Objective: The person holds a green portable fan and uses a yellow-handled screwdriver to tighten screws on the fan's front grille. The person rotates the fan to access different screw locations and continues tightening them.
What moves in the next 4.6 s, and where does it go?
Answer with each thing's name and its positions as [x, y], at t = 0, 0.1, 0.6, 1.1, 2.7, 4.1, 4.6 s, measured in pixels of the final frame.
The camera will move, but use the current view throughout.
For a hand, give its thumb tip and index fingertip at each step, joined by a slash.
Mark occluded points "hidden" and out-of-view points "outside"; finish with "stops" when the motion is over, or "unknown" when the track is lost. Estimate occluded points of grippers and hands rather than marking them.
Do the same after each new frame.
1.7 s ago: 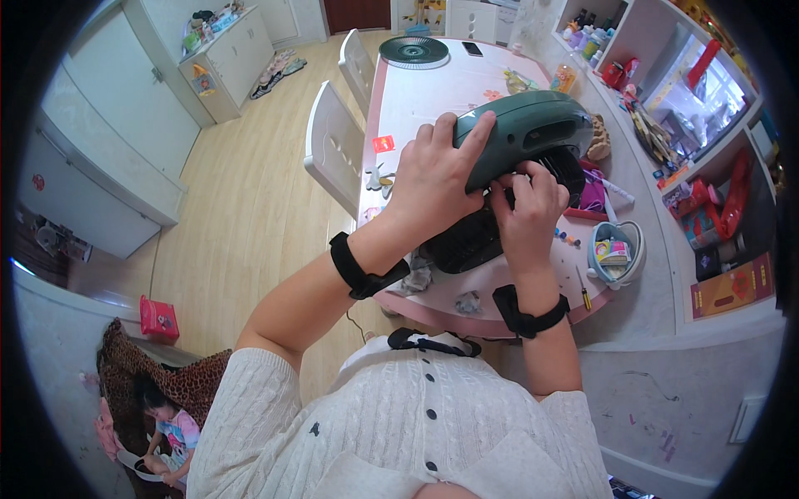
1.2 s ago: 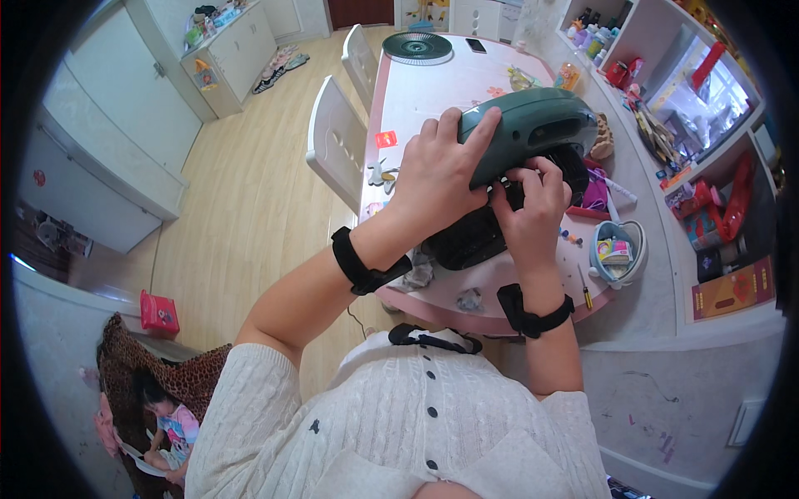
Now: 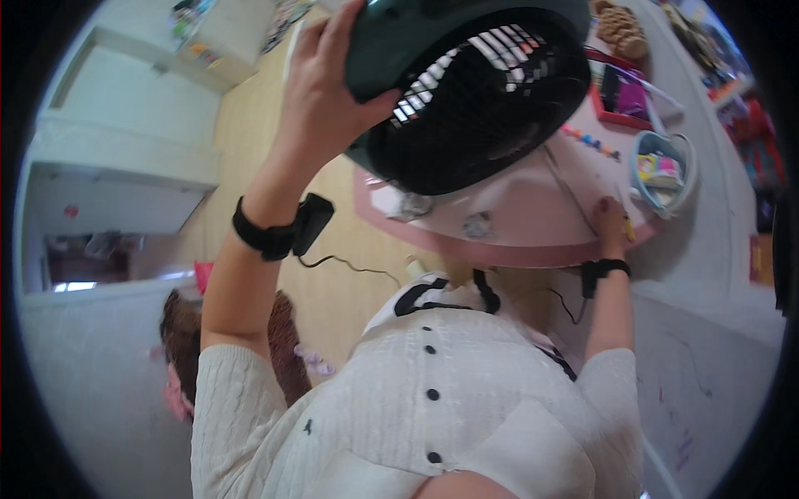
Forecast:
green portable fan with black grille: [462, 77] [459, 85] [455, 118] [419, 140] [388, 106] [439, 97] [435, 91]
left hand: [385, 90]/[357, 0] [378, 88]/outside [378, 82]/outside [389, 57]/outside [368, 66]/outside [378, 86]/outside [408, 87]/outside
right hand: [596, 203]/[599, 201] [595, 202]/[597, 200] [579, 191]/[577, 188] [385, 187]/[379, 186] [378, 171]/[369, 172] [384, 164]/[376, 170] [405, 162]/[390, 164]

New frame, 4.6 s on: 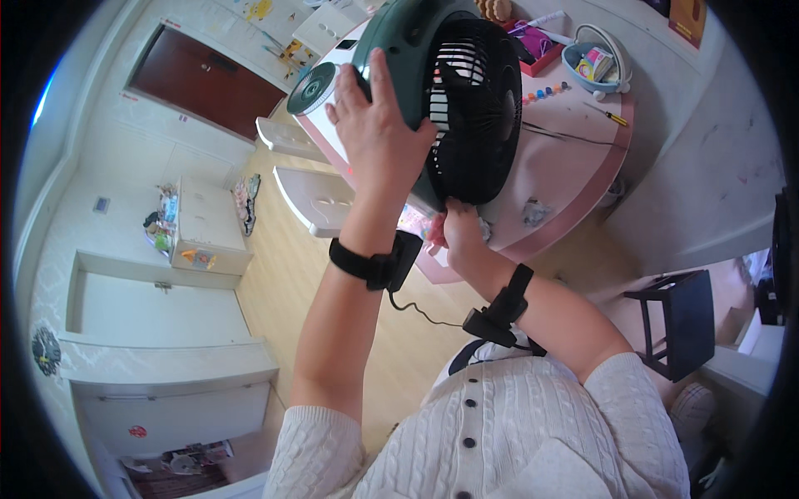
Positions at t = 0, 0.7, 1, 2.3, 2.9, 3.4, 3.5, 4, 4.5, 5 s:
green portable fan with black grille: [443, 100] hidden hidden hidden hidden [460, 92] [454, 92] [445, 78] stops
yellow-handled screwdriver: [609, 115] [609, 115] [609, 115] [609, 115] [609, 115] [609, 115] [607, 118] [612, 92] [517, 24] [516, 24]
right hand: [448, 197]/[438, 207] [457, 189]/[458, 196] [462, 189]/[458, 195] [450, 189]/[451, 198] [447, 203]/[443, 218] [607, 125]/[608, 117] [616, 122]/[617, 112] [616, 103]/[613, 95] [536, 31]/[525, 28] [534, 27]/[521, 26]

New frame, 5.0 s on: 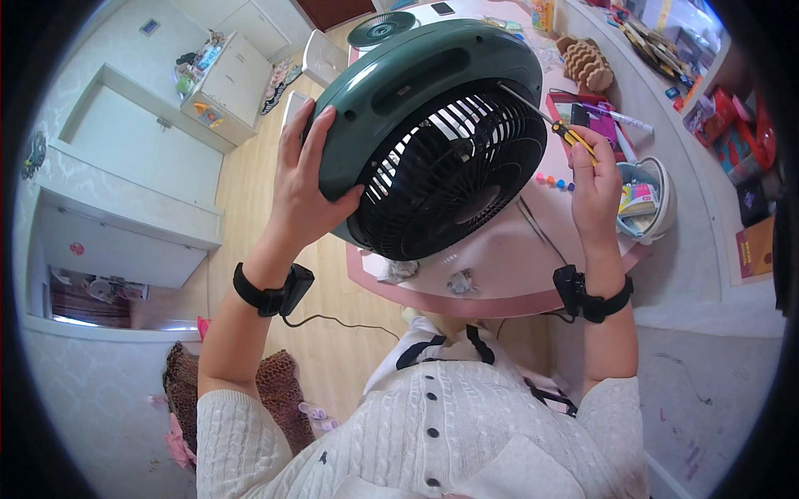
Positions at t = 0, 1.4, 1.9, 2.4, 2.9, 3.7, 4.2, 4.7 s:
green portable fan with black grille: [428, 140] [422, 149] [415, 152] [402, 159] [392, 161] hidden hidden [390, 160]
yellow-handled screwdriver: [557, 127] [549, 128] [539, 129] [418, 224] [418, 220] stops
left hand: [351, 184]/[335, 107] [360, 181]/[343, 106] [364, 179]/[348, 103] [374, 175]/[355, 102] [378, 174]/[359, 99] unknown
right hand: [577, 142]/[567, 129] [554, 135]/[566, 131] [555, 129]/[547, 144] [466, 222]/[469, 195] [463, 222]/[466, 198] [467, 225]/[469, 196] [467, 222]/[469, 196] [473, 223]/[460, 192]

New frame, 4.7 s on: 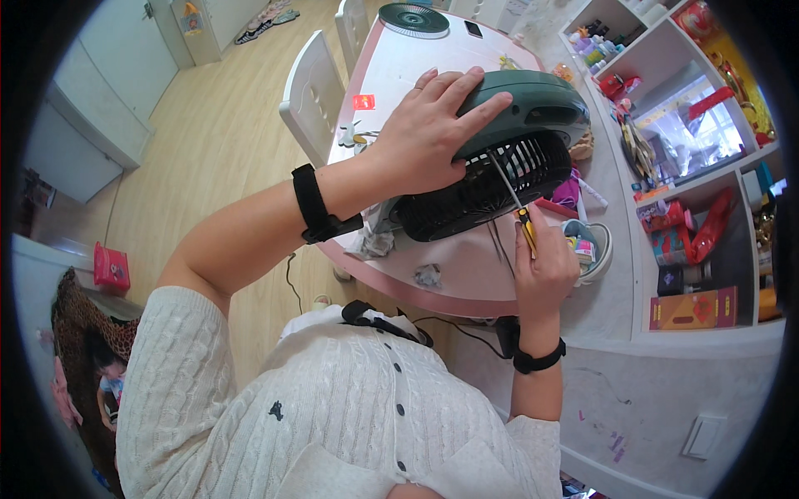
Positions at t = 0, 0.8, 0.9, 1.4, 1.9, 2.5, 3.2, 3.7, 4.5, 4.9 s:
green portable fan with black grille: [493, 153] [487, 150] [487, 150] [486, 149] [487, 150] [485, 151] [487, 155] [460, 190] [456, 195] [454, 193]
yellow-handled screwdriver: [522, 212] [531, 208] [531, 211] [531, 211] [531, 210] [529, 210] [526, 236] [420, 256] stops
left hand: [461, 155]/[511, 99] [461, 153]/[511, 100] [462, 154]/[513, 101] [463, 152]/[512, 100] [462, 151]/[512, 100] [462, 151]/[510, 100] [460, 152]/[511, 96] [413, 176]/[434, 96] [414, 172]/[440, 107] [413, 173]/[441, 105]
right hand: [520, 229]/[530, 204] [528, 213]/[539, 213] [529, 214]/[539, 215] [530, 213]/[541, 210] [522, 214]/[535, 220] [518, 218]/[534, 214] [517, 240]/[528, 245] [415, 262]/[427, 260] [416, 260]/[427, 257] [414, 259]/[425, 253]

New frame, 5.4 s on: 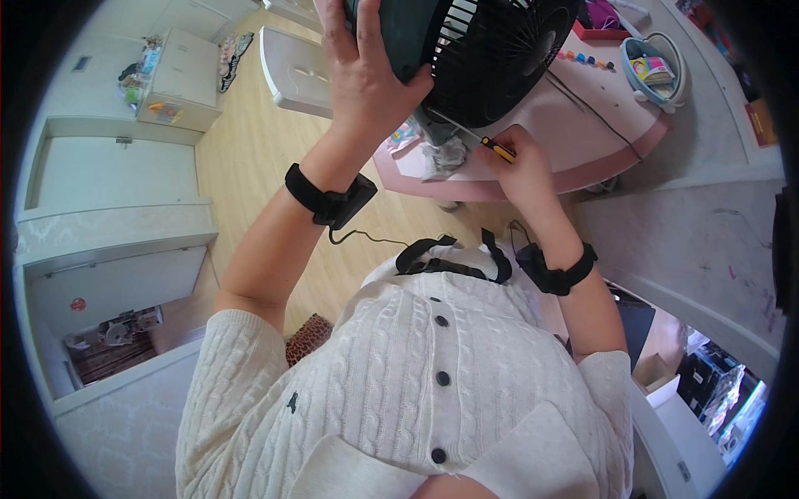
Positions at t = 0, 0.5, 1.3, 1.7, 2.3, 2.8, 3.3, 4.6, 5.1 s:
green portable fan with black grille: [469, 50] [469, 52] [468, 54] [468, 54] [469, 54] [458, 47] [460, 7] outside outside
yellow-handled screwdriver: [486, 141] [482, 142] [480, 143] [478, 149] [473, 150] [482, 148] [473, 161] [582, 33] [582, 33]
right hand: [477, 144]/[490, 145] [477, 149]/[495, 147] [474, 153]/[490, 147] [484, 139]/[476, 165] [472, 142]/[466, 166] [475, 149]/[481, 140] [471, 155]/[467, 163] [584, 36]/[583, 30] [582, 37]/[582, 30]

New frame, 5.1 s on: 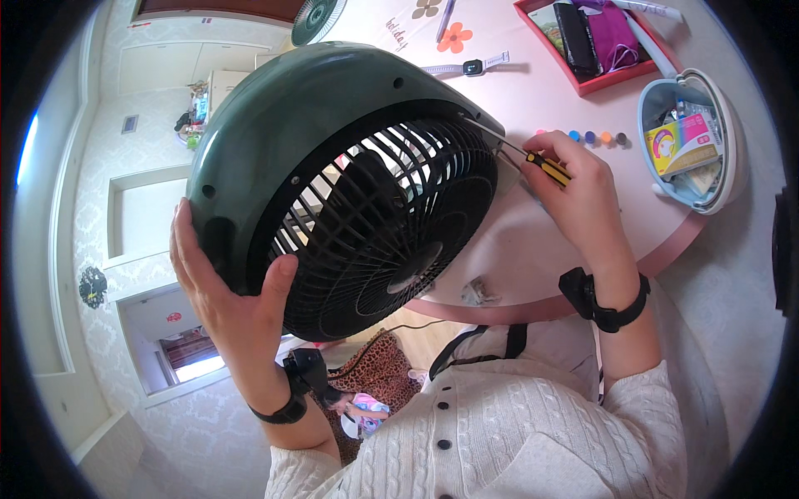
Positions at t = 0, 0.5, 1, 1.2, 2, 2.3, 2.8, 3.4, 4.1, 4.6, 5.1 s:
yellow-handled screwdriver: [529, 156] [530, 157] [521, 167] [517, 167] [526, 168] [521, 170] [510, 149] [499, 146] [505, 143] [520, 156] [489, 105]
right hand: [528, 165]/[532, 146] [529, 166]/[533, 148] [520, 172]/[523, 155] [514, 171]/[516, 160] [521, 153]/[517, 166] [516, 152]/[509, 167] [517, 164]/[520, 155] [517, 161]/[505, 133] [517, 161]/[515, 144] [506, 155]/[521, 162] [487, 122]/[495, 134]

